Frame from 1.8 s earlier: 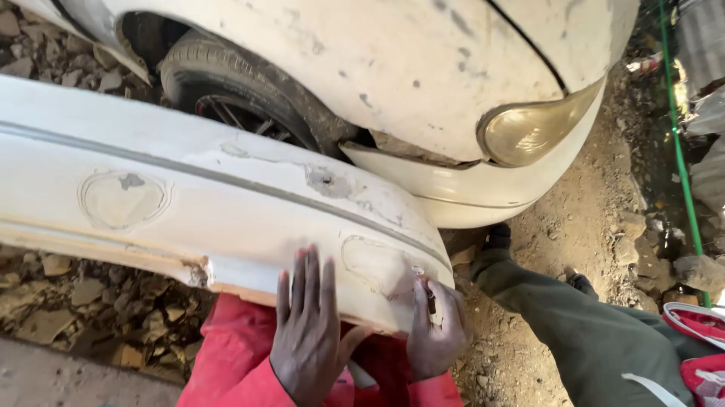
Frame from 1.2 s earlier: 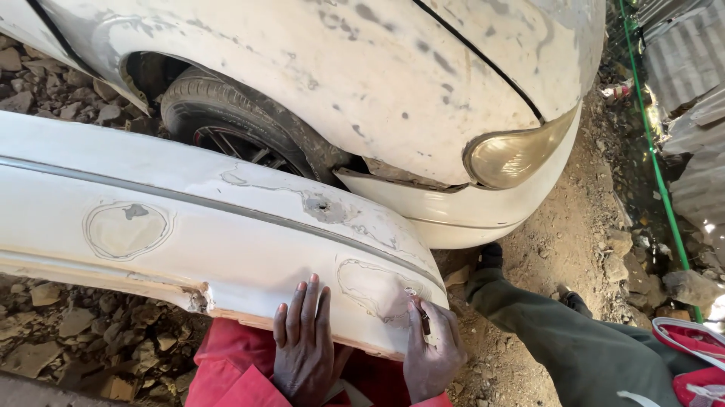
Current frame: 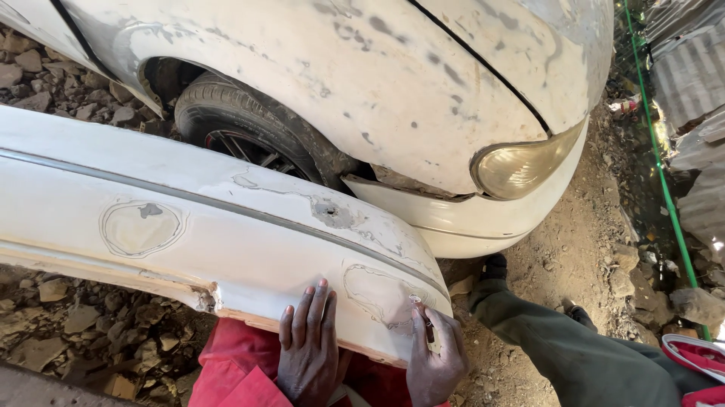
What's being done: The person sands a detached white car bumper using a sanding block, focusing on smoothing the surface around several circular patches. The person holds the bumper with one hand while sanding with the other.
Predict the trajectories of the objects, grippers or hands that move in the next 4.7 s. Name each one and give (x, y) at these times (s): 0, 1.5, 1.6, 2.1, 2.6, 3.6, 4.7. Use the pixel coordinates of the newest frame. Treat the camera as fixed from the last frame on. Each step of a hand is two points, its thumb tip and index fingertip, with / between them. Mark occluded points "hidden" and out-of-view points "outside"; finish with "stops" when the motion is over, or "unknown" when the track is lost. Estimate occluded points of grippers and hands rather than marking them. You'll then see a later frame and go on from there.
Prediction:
small thin sanding tool: (424, 315) (385, 329) (371, 318) (366, 317) (372, 320) (366, 320) (370, 328)
left hand: (334, 342)/(332, 295) (328, 330)/(330, 295) (327, 331)/(329, 296) (320, 337)/(324, 298) (325, 326)/(327, 294) (327, 328)/(327, 297) (321, 328)/(324, 297)
right hand: (416, 311)/(425, 307) (376, 327)/(383, 321) (363, 315)/(369, 310) (361, 317)/(365, 310) (370, 319)/(373, 319) (363, 321)/(366, 315) (364, 323)/(368, 321)

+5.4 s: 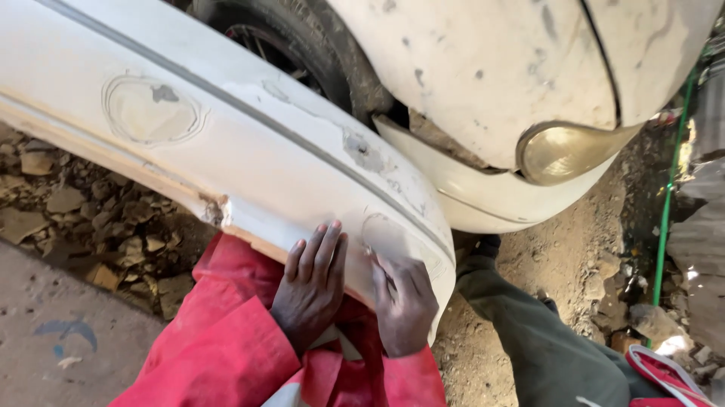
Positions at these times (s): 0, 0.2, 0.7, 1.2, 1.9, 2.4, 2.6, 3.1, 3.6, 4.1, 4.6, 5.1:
small thin sanding tool: (378, 266) (388, 276) (375, 265) (372, 262) (387, 276) (386, 281) (378, 271) (383, 269) (376, 267) (380, 269) (380, 265) (384, 272)
right hand: (372, 261)/(378, 255) (379, 272)/(387, 267) (370, 258)/(374, 254) (367, 256)/(370, 254) (381, 271)/(384, 269) (381, 276)/(385, 273) (370, 264)/(373, 259) (380, 265)/(379, 259) (369, 257)/(371, 256) (372, 258)/(374, 255) (378, 259)/(380, 258) (379, 263)/(381, 264)

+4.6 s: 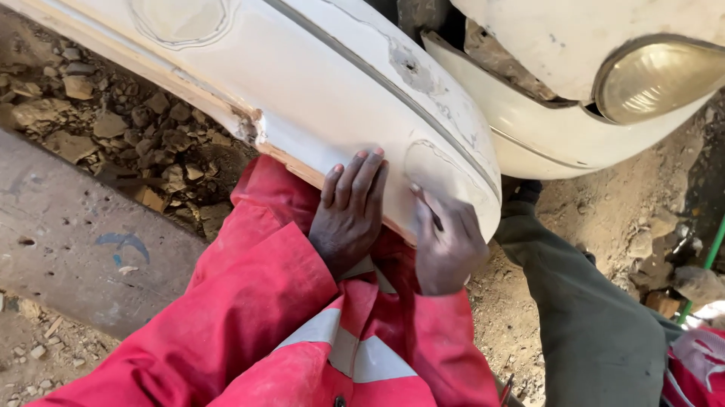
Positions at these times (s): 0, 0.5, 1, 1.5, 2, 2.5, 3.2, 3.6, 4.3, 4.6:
small thin sanding tool: (425, 202) (429, 210) (435, 218) (436, 219) (424, 206) (409, 185) (407, 167) (417, 182) (409, 177) (408, 180)
left hand: (375, 197)/(386, 164) (371, 195)/(386, 163) (371, 198)/(387, 165) (371, 194)/(385, 162) (376, 195)/(388, 162) (376, 187)/(372, 159) (371, 192)/(374, 157) (370, 193)/(377, 156) (373, 192)/(384, 157) (386, 225)/(398, 169)
right hand: (423, 195)/(426, 194) (424, 200)/(427, 201) (431, 206)/(433, 206) (432, 210)/(431, 208) (428, 200)/(425, 197) (416, 184)/(413, 183) (412, 172)/(413, 168) (417, 182)/(416, 176) stops

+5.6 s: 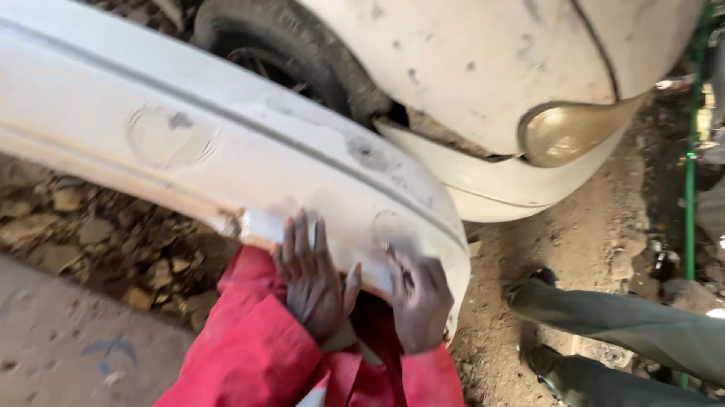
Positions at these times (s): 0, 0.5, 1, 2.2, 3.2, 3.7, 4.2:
small thin sanding tool: (397, 259) (389, 252) (377, 237) stops
right hand: (389, 260)/(395, 254) (390, 255)/(387, 243) (377, 241)/(379, 237) stops

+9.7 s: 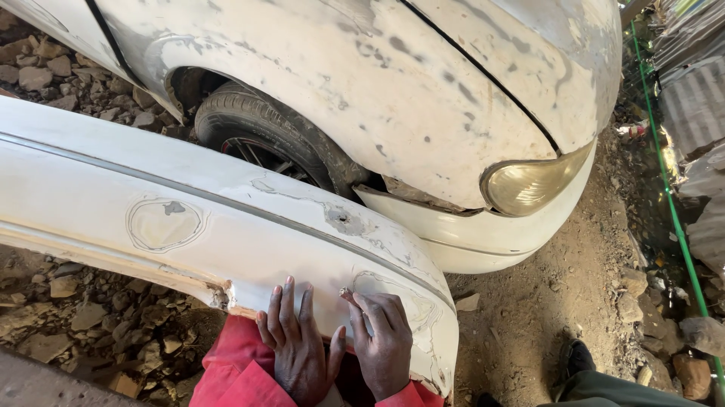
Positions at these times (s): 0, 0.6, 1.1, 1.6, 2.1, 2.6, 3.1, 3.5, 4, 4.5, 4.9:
small thin sanding tool: (349, 297) (350, 298) (350, 297) (349, 298) (351, 301) (373, 323) (377, 334) (376, 334) (373, 327) (370, 324) (336, 300)
right hand: (352, 301)/(353, 295) (352, 301)/(354, 296) (353, 301)/(354, 296) (352, 302)/(354, 295) (349, 303)/(352, 296) (367, 320)/(375, 318) (372, 329)/(376, 327) (367, 328)/(372, 325) (364, 322)/(369, 320) (360, 321)/(368, 315) (329, 294)/(328, 291)

